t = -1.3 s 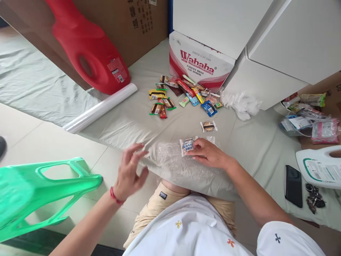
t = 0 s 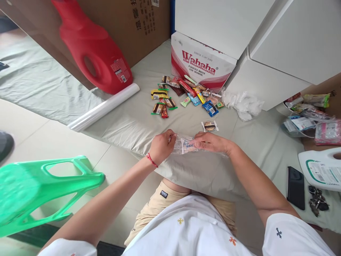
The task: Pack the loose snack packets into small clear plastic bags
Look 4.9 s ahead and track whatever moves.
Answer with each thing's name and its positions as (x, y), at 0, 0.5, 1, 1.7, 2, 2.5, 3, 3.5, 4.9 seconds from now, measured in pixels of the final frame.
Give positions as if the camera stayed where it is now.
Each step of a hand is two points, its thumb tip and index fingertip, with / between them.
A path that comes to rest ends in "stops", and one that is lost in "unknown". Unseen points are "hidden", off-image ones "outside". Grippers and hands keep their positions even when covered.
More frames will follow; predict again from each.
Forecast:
blue and white snack packet: (189, 145) (189, 144) (194, 144) (195, 143) (196, 144) (192, 141) (187, 143) (189, 142) (194, 141)
clear plastic wrap sheet: (189, 145) (185, 142) (194, 143) (198, 143) (199, 143) (192, 141) (188, 142) (189, 140) (194, 140)
left hand: (175, 135)/(175, 140) (186, 153)/(195, 146) (189, 146)/(195, 136) (190, 147)/(196, 138) (190, 147)/(197, 138) (191, 148)/(196, 142) (186, 147)/(186, 138) (177, 144)/(174, 138) (193, 141)/(191, 136)
right hand: (193, 145)/(192, 149) (189, 140)/(195, 146) (210, 128)/(209, 127) (214, 136)/(214, 134) (211, 138)/(213, 139) (194, 137)/(195, 138) (186, 150)/(185, 137) (182, 154)/(179, 144) (193, 147)/(192, 149)

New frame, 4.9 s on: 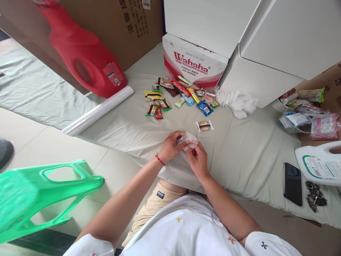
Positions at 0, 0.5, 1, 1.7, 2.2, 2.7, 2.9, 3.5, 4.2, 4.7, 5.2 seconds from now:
blue and white snack packet: (189, 141) (190, 142) (191, 147) (192, 156) (189, 156) (200, 148) (198, 148) (218, 151) (304, 101) hidden hidden
clear plastic wrap sheet: (189, 140) (190, 141) (191, 147) (192, 156) (189, 156) (200, 148) (198, 147) (218, 151) (304, 101) hidden hidden
left hand: (188, 141)/(186, 136) (191, 143)/(190, 132) (188, 138)/(188, 141) (191, 145)/(187, 142) (189, 149)/(187, 147) (203, 156)/(203, 148) (201, 154)/(200, 151) (199, 156)/(197, 159) (169, 149)/(173, 147) (190, 118)/(194, 118) (190, 119)/(194, 119)
right hand: (187, 147)/(187, 149) (191, 147)/(194, 149) (194, 144)/(196, 140) (195, 145)/(194, 151) (192, 166)/(190, 150) (200, 154)/(197, 153) (197, 153)/(198, 154) (220, 155)/(220, 155) (277, 129)/(276, 132) (238, 141)/(236, 142) (236, 95)/(241, 96)

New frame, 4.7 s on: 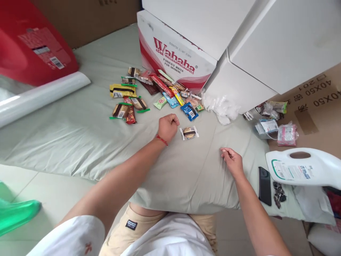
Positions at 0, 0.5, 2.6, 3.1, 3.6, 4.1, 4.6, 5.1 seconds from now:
clear plastic wrap sheet: hidden (218, 103) hidden (193, 120) (189, 114) (185, 122) (185, 124) (182, 120)
right hand: (223, 149)/(220, 149) (222, 100)/(226, 102) unknown

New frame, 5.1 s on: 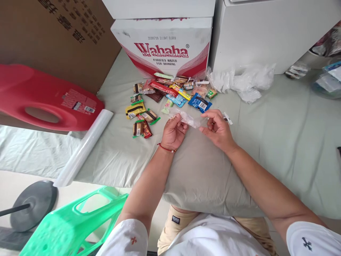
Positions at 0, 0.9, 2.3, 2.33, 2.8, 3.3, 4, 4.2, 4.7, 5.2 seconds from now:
clear plastic wrap sheet: (189, 119) (197, 120) (211, 114) (213, 115) (211, 140) (218, 138) (202, 139) (205, 145) (209, 156) (207, 154)
left hand: (182, 112)/(179, 122) (184, 114)/(188, 116) (180, 113)/(181, 113) (180, 113)/(182, 113) (191, 125)/(194, 124) (188, 118)/(177, 114) (223, 159)/(216, 164) (224, 162)/(218, 166) (227, 175)/(219, 169) (177, 157)/(179, 163)
right hand: (199, 127)/(201, 120) (213, 119)/(217, 120) (245, 121)/(250, 124) (247, 125)/(253, 129) (251, 130)/(253, 128) (254, 145)/(255, 145) (218, 175)/(216, 174) (223, 171)/(229, 160) (223, 168)/(219, 166) (245, 171)/(242, 168)

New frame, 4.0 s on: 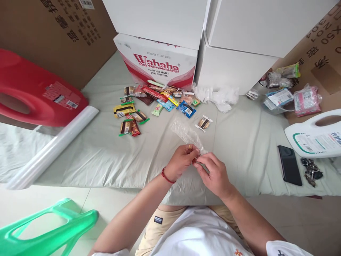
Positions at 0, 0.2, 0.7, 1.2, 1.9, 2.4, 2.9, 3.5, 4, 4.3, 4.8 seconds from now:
clear plastic wrap sheet: (188, 135) (190, 139) (193, 148) (191, 148) (189, 160) (194, 165) (192, 166) (191, 167) (205, 177) (203, 171) (197, 155)
left hand: (204, 149)/(198, 156) (204, 152)/(200, 158) (206, 158)/(200, 159) (167, 148)/(167, 156) (163, 178)/(165, 177) (189, 157)/(185, 156) (165, 148)/(165, 155) (155, 149)/(155, 152) (196, 172)/(188, 151) (183, 154)/(182, 161) (171, 136)/(170, 145)
right hand: (200, 163)/(198, 162) (203, 159)/(208, 151) (203, 157)/(201, 157) (220, 159)/(218, 161) (197, 141)/(197, 145) (196, 155)/(196, 158) (216, 149)/(215, 153) (219, 152)/(219, 154) (206, 150)/(204, 146) (206, 144)/(206, 143) (212, 129)/(211, 130)

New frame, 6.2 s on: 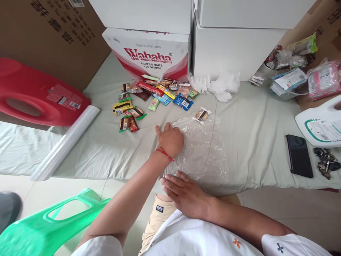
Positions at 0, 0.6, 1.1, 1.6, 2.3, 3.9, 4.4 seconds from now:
clear plastic wrap sheet: (200, 151) (194, 147) (190, 145) (193, 148) (185, 156) (167, 161) (167, 161)
green-edged brown snack packet: (136, 113) (136, 113) (136, 113) (136, 113) (136, 113) (132, 113) (149, 105)
left hand: (181, 132)/(180, 134) (160, 134)/(165, 133) (153, 132)/(159, 130) (170, 126)/(167, 129) (170, 135)/(164, 124) (169, 137)/(164, 126) (168, 136)/(163, 125)
right hand: (171, 197)/(162, 188) (171, 174)/(168, 173) (163, 185)/(163, 165) (149, 192)/(148, 177) (202, 133)/(201, 123) (126, 116)/(136, 112) (145, 113)/(155, 111)

